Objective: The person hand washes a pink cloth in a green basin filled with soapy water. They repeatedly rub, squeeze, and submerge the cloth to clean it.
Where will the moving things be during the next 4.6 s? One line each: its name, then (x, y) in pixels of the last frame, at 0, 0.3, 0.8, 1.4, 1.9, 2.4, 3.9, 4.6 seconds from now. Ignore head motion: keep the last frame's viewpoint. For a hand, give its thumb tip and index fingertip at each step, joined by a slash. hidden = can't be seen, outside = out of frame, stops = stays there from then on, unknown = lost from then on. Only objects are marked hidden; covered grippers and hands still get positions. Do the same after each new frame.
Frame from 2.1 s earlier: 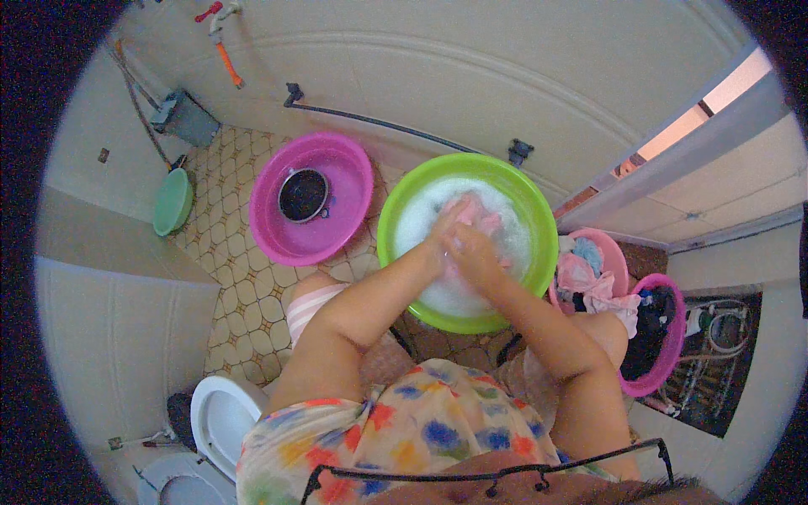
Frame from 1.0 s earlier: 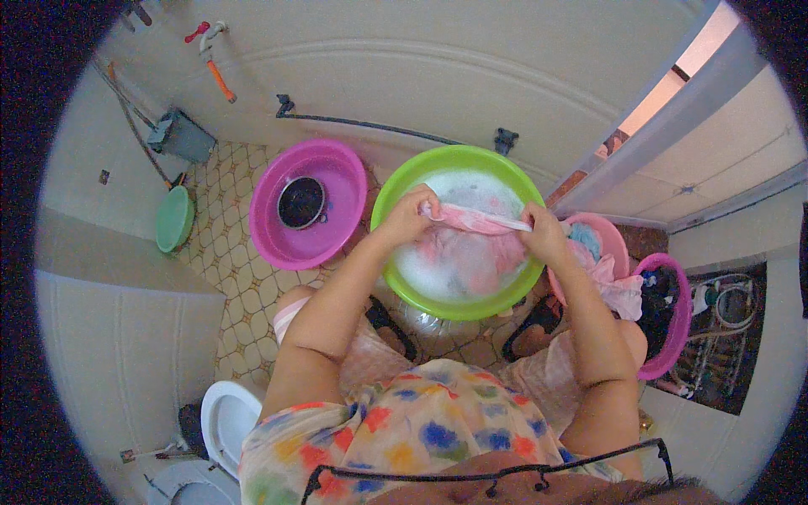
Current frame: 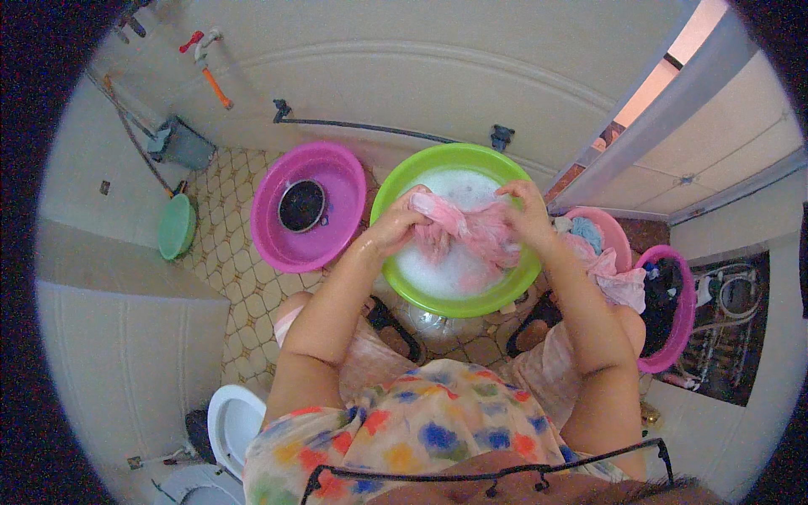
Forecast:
pink cloth: (470, 230) (455, 223) (451, 222) (455, 220) (439, 221) (462, 222) (456, 233) (454, 265)
left hand: (430, 222)/(434, 203) (434, 224)/(439, 202) (412, 190)/(423, 186) (400, 185)/(419, 182) (405, 182)/(425, 180) (417, 189)/(427, 181) (432, 188)/(441, 186) (452, 185)/(479, 190)
right hand: (501, 201)/(503, 190) (482, 221)/(483, 210) (470, 269)/(465, 259) (507, 190)/(504, 188) (461, 255)/(464, 236) (497, 184)/(491, 182) (462, 208)/(469, 196) (438, 227)/(445, 226)

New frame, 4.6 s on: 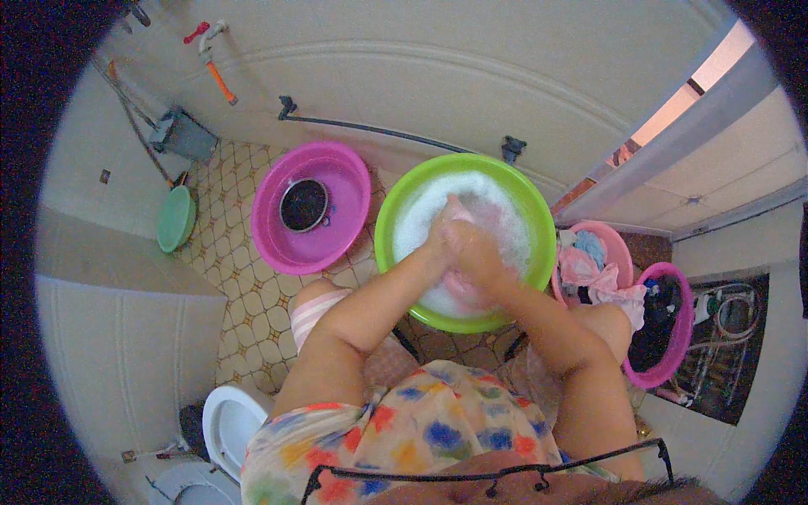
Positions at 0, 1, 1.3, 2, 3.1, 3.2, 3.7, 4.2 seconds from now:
pink cloth: (462, 278) (479, 227) (468, 259) (466, 260) (449, 228) (455, 233) (495, 235) (458, 243)
left hand: (464, 197)/(492, 203) (457, 198)/(478, 205) (466, 207)/(481, 214) (454, 203)/(470, 203) (409, 173)/(432, 175) (409, 175)/(432, 176) (466, 239)/(467, 238) (432, 198)/(457, 203)
right hand: (448, 239)/(455, 238) (442, 242)/(443, 235) (461, 216)/(470, 220) (469, 223)/(468, 220) (471, 242)/(475, 245) (487, 229)/(490, 234) (538, 196)/(535, 191) (494, 251)/(484, 244)

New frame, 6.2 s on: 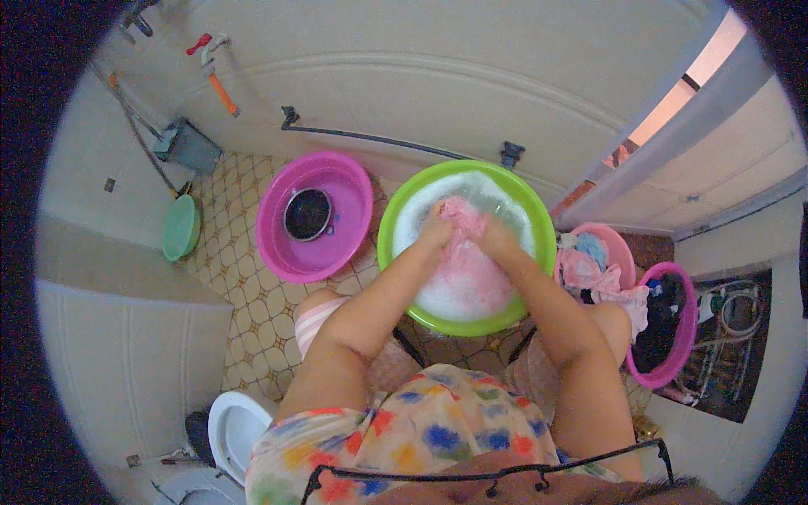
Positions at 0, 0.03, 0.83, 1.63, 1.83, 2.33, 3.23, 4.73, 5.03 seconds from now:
pink cloth: (466, 250) (466, 252) (471, 266) (460, 265) (462, 230) (473, 248) (472, 243) (465, 260) (459, 266)
left hand: (458, 215)/(459, 204) (455, 216)/(458, 204) (471, 214)/(483, 218) (448, 208)/(462, 210) (454, 203)/(471, 209) (451, 203)/(462, 207) (449, 208)/(443, 195) (449, 212)/(457, 210) (462, 214)/(471, 211)
right hand: (468, 225)/(482, 221) (467, 230)/(481, 224) (468, 224)/(474, 230) (452, 235)/(452, 224) (447, 247)/(450, 237) (492, 214)/(495, 219) (493, 209)/(492, 207) (480, 234)/(484, 226) (463, 227)/(464, 216)

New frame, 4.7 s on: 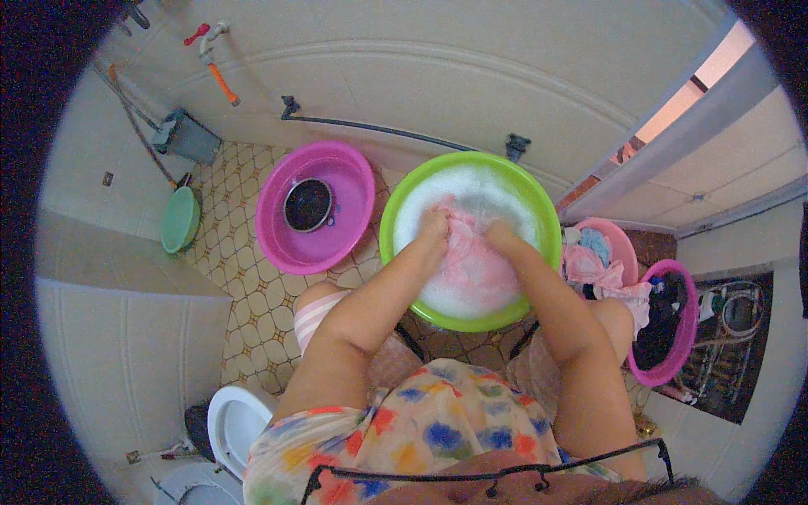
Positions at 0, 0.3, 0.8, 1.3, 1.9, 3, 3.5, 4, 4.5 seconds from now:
pink cloth: (468, 252) (464, 259) (470, 252) (475, 248) (470, 270) (465, 224) (473, 241) (471, 258) (479, 245)
left hand: (455, 204)/(462, 201) (468, 206)/(477, 203) (465, 201)/(482, 207) (455, 207)/(453, 192) (469, 202)/(485, 210) (461, 194)/(471, 199) (455, 199)/(467, 199) (467, 201)/(477, 203) (478, 208)/(492, 210)
right hand: (484, 227)/(488, 219) (468, 219)/(470, 207) (474, 214)/(479, 214) (482, 213)/(492, 207) (463, 232)/(466, 231) (444, 237)/(447, 232) (483, 203)/(483, 209) (465, 220)/(468, 212) (476, 207)/(486, 218)

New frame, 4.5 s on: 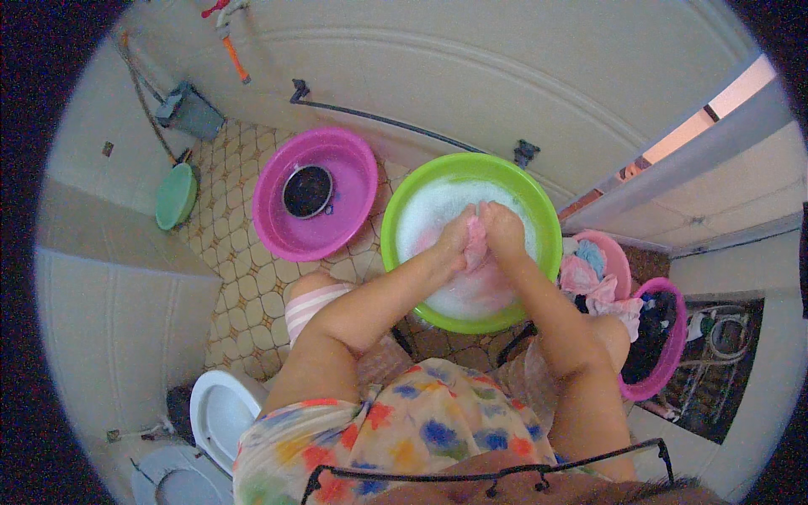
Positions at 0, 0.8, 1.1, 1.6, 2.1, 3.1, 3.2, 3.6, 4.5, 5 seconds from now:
pink cloth: (476, 250) (465, 233) (479, 233) (475, 238) (463, 260) (467, 221) (464, 216) (475, 243) (456, 229) (478, 244)
left hand: (478, 212)/(492, 215) (435, 179)/(443, 181) (451, 210)/(450, 197) (458, 205)/(462, 198) (468, 207)/(485, 209) (468, 193)/(488, 203) (460, 194)/(480, 205) (466, 199)/(480, 210) (464, 202)/(480, 211) (461, 198)/(472, 200)
right hand: (476, 212)/(485, 223) (500, 226)/(492, 230) (508, 205)/(512, 192) (485, 210)/(486, 204) (457, 231)/(460, 230) (457, 231)/(459, 228) (446, 242)/(447, 237) (485, 209)/(491, 213) (446, 241)/(447, 236) (492, 204)/(492, 205)

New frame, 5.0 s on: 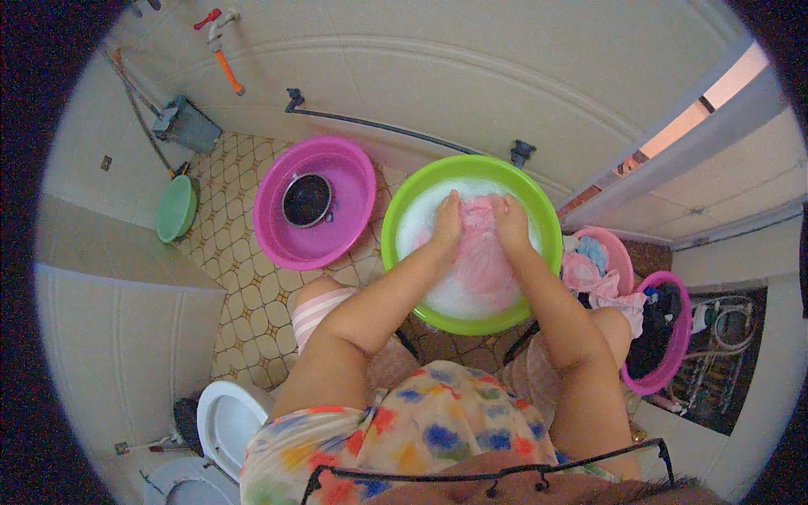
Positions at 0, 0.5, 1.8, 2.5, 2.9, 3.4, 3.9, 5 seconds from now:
pink cloth: (480, 244) (472, 258) (466, 262) (476, 249) (474, 254) (466, 276) (486, 249) (470, 251)
left hand: (461, 199)/(472, 201) (463, 202)/(476, 205) (458, 203)/(475, 212) (463, 204)/(472, 205) (461, 208)/(467, 206) (468, 201)/(492, 214) (484, 215)/(487, 222) (456, 212)/(461, 200)
right hand: (492, 204)/(492, 205) (468, 222)/(472, 217) (463, 227)/(462, 220) (491, 204)/(492, 207) (486, 217)/(490, 213) (454, 241)/(459, 238) (499, 195)/(498, 206) (475, 221)/(477, 215)

